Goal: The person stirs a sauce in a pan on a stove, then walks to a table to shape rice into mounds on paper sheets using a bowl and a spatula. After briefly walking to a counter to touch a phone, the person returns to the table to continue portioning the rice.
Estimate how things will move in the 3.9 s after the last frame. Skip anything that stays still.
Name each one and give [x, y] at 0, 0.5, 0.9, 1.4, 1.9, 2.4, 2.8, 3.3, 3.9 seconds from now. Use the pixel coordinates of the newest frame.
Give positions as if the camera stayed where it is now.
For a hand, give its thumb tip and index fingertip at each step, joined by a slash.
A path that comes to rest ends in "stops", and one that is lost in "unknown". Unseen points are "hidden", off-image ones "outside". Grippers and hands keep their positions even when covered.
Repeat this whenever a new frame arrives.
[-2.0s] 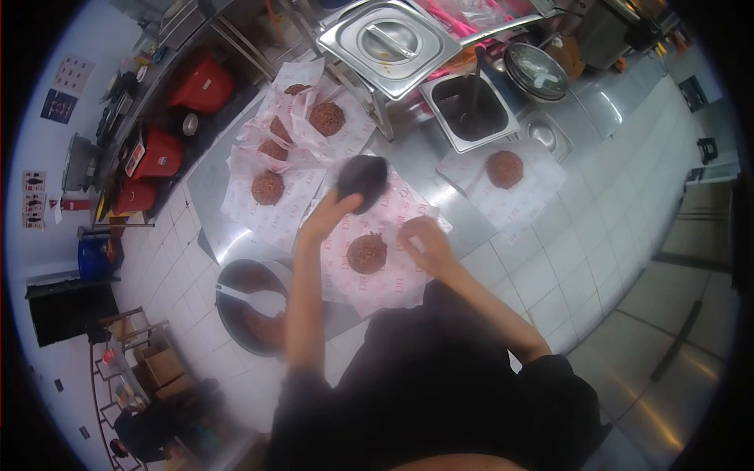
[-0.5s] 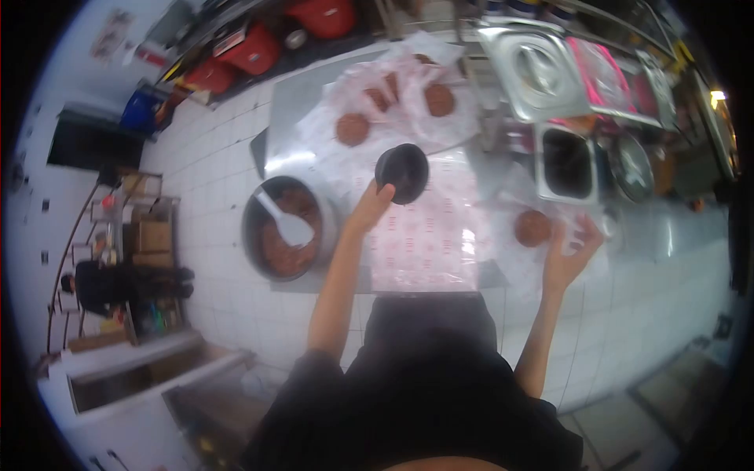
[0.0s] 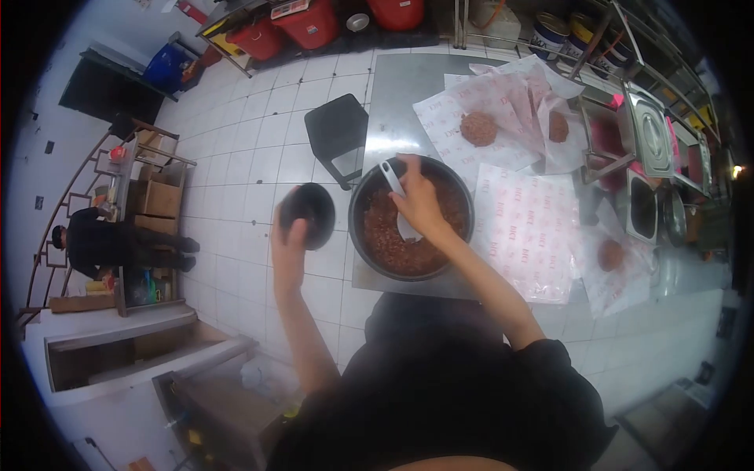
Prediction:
small black bowl: [307, 217] [395, 197] [401, 218] [402, 252] [401, 245] [393, 247] [397, 233] [398, 229] [398, 224]
white rice spatula: [401, 203] [435, 244] [452, 230] [447, 236] [430, 251] [403, 241] [406, 225] [405, 247] [420, 243]
left hand: [292, 217]/[294, 190] [407, 208]/[408, 169] [407, 223]/[398, 192] [417, 257]/[404, 236] [413, 241]/[401, 231] [403, 234]/[413, 229] [390, 207]/[406, 206] [395, 193]/[407, 217] [389, 195]/[406, 197]
right hand: [393, 191]/[403, 157] [444, 257]/[440, 251] [464, 225]/[459, 219] [461, 227]/[455, 221] [468, 204]/[434, 201] [397, 216]/[392, 211] [410, 174]/[407, 160] [425, 175]/[451, 161] [453, 174]/[472, 151]

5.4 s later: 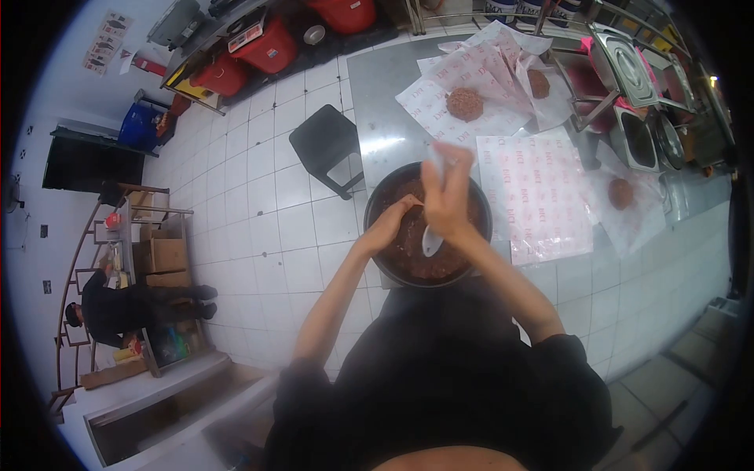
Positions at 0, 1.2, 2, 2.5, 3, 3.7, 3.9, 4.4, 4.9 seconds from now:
small black bowl: [415, 230] [373, 203] [710, 219] hidden hidden hidden hidden hidden hidden
white rice spatula: [432, 230] [453, 198] hidden hidden hidden hidden hidden hidden hidden
left hand: [406, 198]/[425, 202] [368, 189]/[399, 168] [711, 169]/[714, 162] unknown
right hand: [425, 165]/[433, 145] [461, 182]/[463, 159] [714, 259]/[714, 254] unknown

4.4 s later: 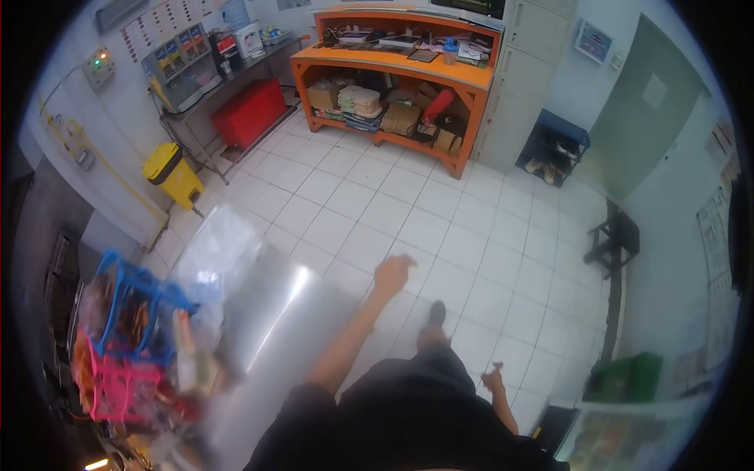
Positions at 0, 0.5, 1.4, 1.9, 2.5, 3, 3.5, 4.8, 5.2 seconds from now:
left hand: [409, 259]/[409, 261] [346, 294]/[347, 299] [384, 47]/[385, 40] [384, 47]/[386, 45] [385, 52]/[375, 47] [385, 53]/[376, 48] [386, 52]/[376, 48] [556, 121]/[553, 104] [540, 393]/[542, 392]
right hand: [482, 371]/[495, 358] [471, 137]/[472, 130] [439, 63]/[441, 63] [438, 62]/[441, 62] [436, 60]/[439, 60] [437, 63]/[441, 63] [437, 61]/[440, 60] [445, 240]/[450, 250] [389, 245]/[379, 246]

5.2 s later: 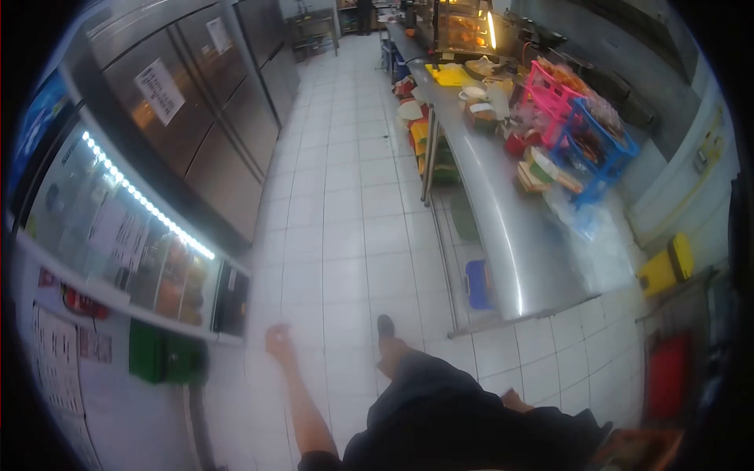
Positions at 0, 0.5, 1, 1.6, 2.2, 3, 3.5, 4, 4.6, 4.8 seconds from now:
left hand: [283, 324]/[282, 325] [282, 293]/[284, 308] [318, 94]/[314, 95] [308, 103]/[303, 106] [341, 52]/[338, 53] [357, 30]/[358, 31] [360, 26]/[357, 25] [384, 2]/[386, 1] [385, 3]/[387, 3] [391, 4]/[392, 4]
right hand: [495, 401]/[502, 393] [412, 191]/[415, 185] [400, 149]/[409, 151] [362, 50]/[364, 48] [381, 22]/[382, 22] [391, 10]/[393, 10] [396, 2]/[398, 2] [393, 6]/[395, 6] [390, 12]/[394, 11] [388, 12]/[393, 10]

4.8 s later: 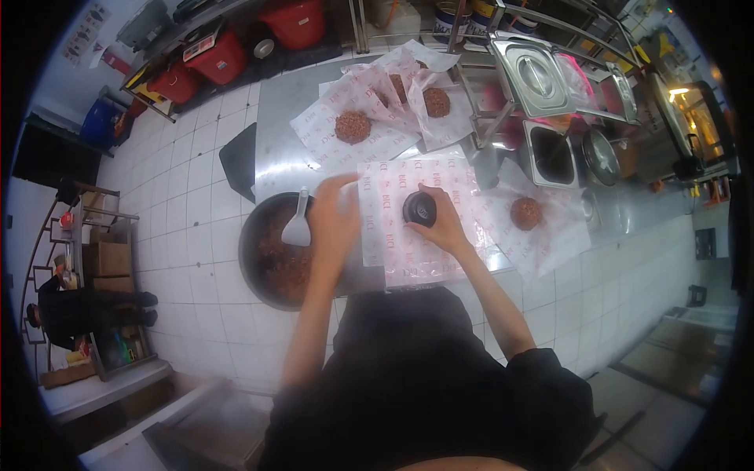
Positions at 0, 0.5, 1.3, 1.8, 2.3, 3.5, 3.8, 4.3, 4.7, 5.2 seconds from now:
small black bowl: [419, 208] [413, 207] [492, 248] [494, 243] [530, 258] [363, 230] stops
printed paper sheet with rice mound: [418, 219] [426, 217] [419, 222] [432, 217] [491, 190] stops
left hand: [350, 189]/[355, 176] [392, 171]/[388, 158] [451, 179]/[453, 176] [480, 172]/[481, 175] [529, 183]/[543, 184] [262, 179]/[265, 185] [353, 223]/[351, 213] [431, 282]/[431, 273] [427, 281]/[428, 276] [445, 293]/[444, 286]
right hand: [414, 224]/[424, 187] [411, 220]/[418, 183] [523, 237]/[512, 225] [529, 228]/[528, 213] [562, 247]/[556, 223] [400, 270]/[407, 228] [439, 262]/[439, 240] [450, 281]/[442, 266] [446, 281]/[438, 262] [446, 261]/[439, 244]

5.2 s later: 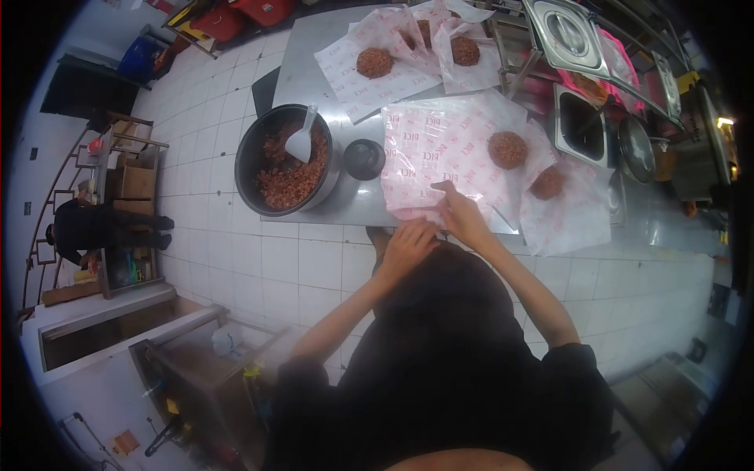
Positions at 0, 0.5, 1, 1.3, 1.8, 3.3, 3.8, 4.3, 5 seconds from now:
small black bowl: [364, 159] [364, 159] [364, 159] [309, 144] [200, 122] [273, 124] [262, 128] [259, 136] [289, 167]
white rice spatula: [302, 139] [302, 139] [302, 139] [302, 139] [298, 139] [328, 178] [305, 196] [302, 207] [337, 167]
printed paper sheet: [434, 162] [469, 174] [444, 161] [432, 165] [422, 164] stops
left hand: [437, 242]/[436, 231] [430, 239]/[432, 227] [357, 177]/[355, 163] [364, 140]/[362, 131] [183, 130]/[213, 110] [247, 120]/[290, 121] [237, 125]/[283, 126] [234, 136]/[277, 132] [299, 177]/[283, 146]
right hand: [442, 205]/[437, 184] [497, 113]/[479, 71] [427, 214]/[400, 193] [406, 224]/[403, 188] [299, 110]/[304, 85] [290, 142]/[282, 143] [267, 182]/[261, 188] [267, 181]/[263, 190] [297, 137]/[286, 142]

